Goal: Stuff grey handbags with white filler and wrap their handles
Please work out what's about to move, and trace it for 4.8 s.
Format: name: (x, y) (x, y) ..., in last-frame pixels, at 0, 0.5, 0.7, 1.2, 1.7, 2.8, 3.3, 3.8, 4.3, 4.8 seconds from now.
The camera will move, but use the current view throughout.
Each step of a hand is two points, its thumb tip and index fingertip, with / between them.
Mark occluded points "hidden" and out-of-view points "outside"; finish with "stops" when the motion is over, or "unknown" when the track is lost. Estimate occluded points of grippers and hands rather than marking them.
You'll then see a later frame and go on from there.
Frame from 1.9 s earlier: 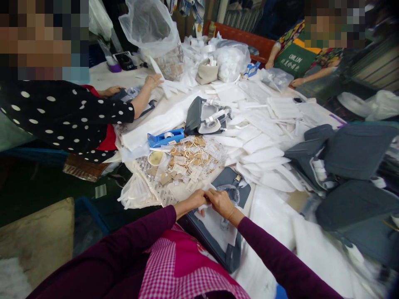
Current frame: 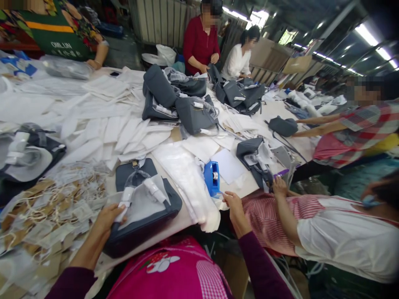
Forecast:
grey handbag: (142, 208) (142, 209) (140, 206) (131, 212) (135, 210) (141, 205) (142, 205) (141, 205) (143, 207) (149, 214)
white handle wrap: (125, 202) (122, 206) (119, 205) (110, 209) (118, 206) (119, 205) (119, 200) (119, 199) (120, 221) (120, 221)
piece of clear tape: (220, 194) (220, 212) (183, 206) (113, 211) (122, 207) hidden hidden hidden hidden hidden
left hand: (128, 206)/(126, 207) (124, 207)/(115, 208) (122, 208)/(114, 208) (117, 212)/(109, 204) (118, 214)/(118, 210) (120, 211)/(120, 209) (121, 206)/(118, 207) (117, 210)/(115, 207) (112, 219)/(114, 221) (114, 235)/(117, 230)
right hand: (224, 194)/(225, 193) (220, 209)/(224, 215) (183, 206)/(187, 210) (114, 210)/(117, 212) (128, 211)/(129, 210) (127, 209)/(127, 203) unknown

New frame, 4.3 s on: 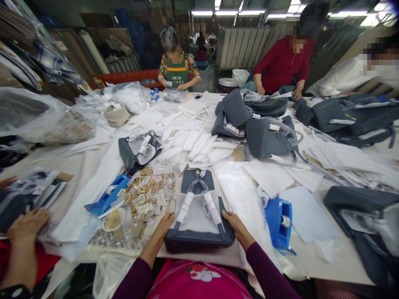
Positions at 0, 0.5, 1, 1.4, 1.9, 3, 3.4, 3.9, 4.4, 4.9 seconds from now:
grey handbag: (199, 214) (201, 224) (202, 228) stops
brown hang tag with string: hidden hidden hidden hidden hidden hidden (150, 188) (171, 200) (185, 213) (190, 202)
left hand: (178, 214)/(177, 215) (175, 228)/(177, 224) (198, 193)/(205, 186) (194, 195)/(196, 192) (178, 197)/(182, 193) unknown
right hand: (220, 211)/(220, 215) (226, 231)/(223, 224) (211, 196)/(210, 191) (206, 195)/(203, 194) (209, 189)/(209, 190) (220, 196)/(220, 200) (184, 194)/(181, 185) (188, 193)/(183, 195) (193, 202)/(193, 189) (196, 205)/(198, 193)

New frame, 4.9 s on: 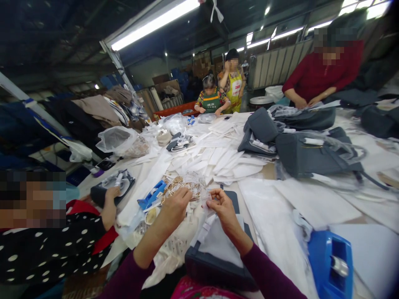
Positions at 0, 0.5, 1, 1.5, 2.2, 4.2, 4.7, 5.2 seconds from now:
grey handbag: (221, 248) (221, 248) (221, 248) (221, 248) (221, 248) (221, 248) (227, 229) (230, 238)
brown hang tag with string: (203, 199) (210, 204) (218, 212) (224, 204) (238, 214) hidden hidden (231, 207)
left hand: (185, 201)/(191, 204) (205, 202)/(205, 206) (215, 197)/(213, 203) (218, 195)/(214, 199) (207, 189)/(206, 192) unknown
right hand: (207, 202)/(211, 195) (216, 200)/(218, 197) (222, 200)/(221, 202) (219, 207)/(218, 197) (236, 210)/(225, 200) unknown

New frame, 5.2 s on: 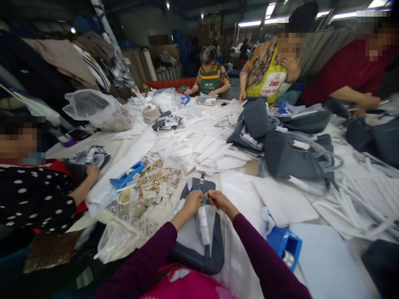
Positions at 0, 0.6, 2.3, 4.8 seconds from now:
grey handbag: (198, 228) (199, 230) (200, 227) (184, 225)
left hand: (202, 202)/(202, 201) (199, 199)/(199, 193) (208, 199)/(209, 200) (169, 212)/(171, 203)
right hand: (207, 193)/(206, 197) (208, 198)/(208, 197) (220, 202)/(217, 205) (212, 228)/(214, 222)

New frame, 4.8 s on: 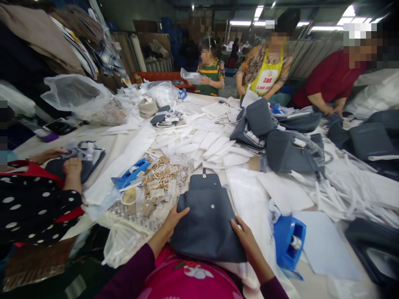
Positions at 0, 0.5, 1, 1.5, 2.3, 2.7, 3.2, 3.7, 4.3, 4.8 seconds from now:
grey handbag: (206, 220) (206, 227) (201, 224) (199, 221) (204, 219) (211, 216) (206, 222) (211, 224) (209, 215) (215, 215)
left hand: (189, 208)/(187, 199) (181, 217)/(174, 209) (184, 242)/(170, 222) (183, 256)/(181, 232) (185, 229)/(187, 220) (195, 221)/(195, 225) (183, 220)/(183, 223) (190, 216)/(188, 212) (194, 204)/(194, 204) (196, 205)/(195, 204)
right hand: (233, 220)/(232, 214) (218, 209)/(210, 195) (194, 201)/(182, 202) (195, 199)/(197, 203) (194, 196)/(198, 198) (195, 194)/(199, 196) (191, 197)/(192, 199) (192, 196)/(191, 197) (199, 218)/(200, 199) (237, 219)/(241, 208)

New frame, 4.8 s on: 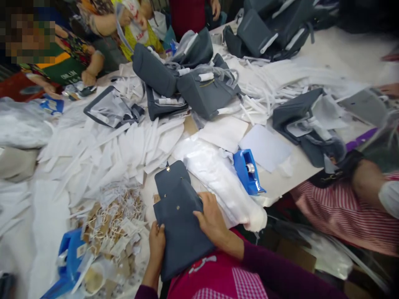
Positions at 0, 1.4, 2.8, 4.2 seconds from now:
grey handbag: (182, 220) (185, 222) (183, 218) (179, 193)
left hand: (163, 225)/(164, 222) (183, 187)/(181, 193) (177, 191)/(180, 178) unknown
right hand: (197, 212)/(195, 197) (196, 193)/(194, 194) (196, 187)/(187, 183) (201, 208)/(207, 201)

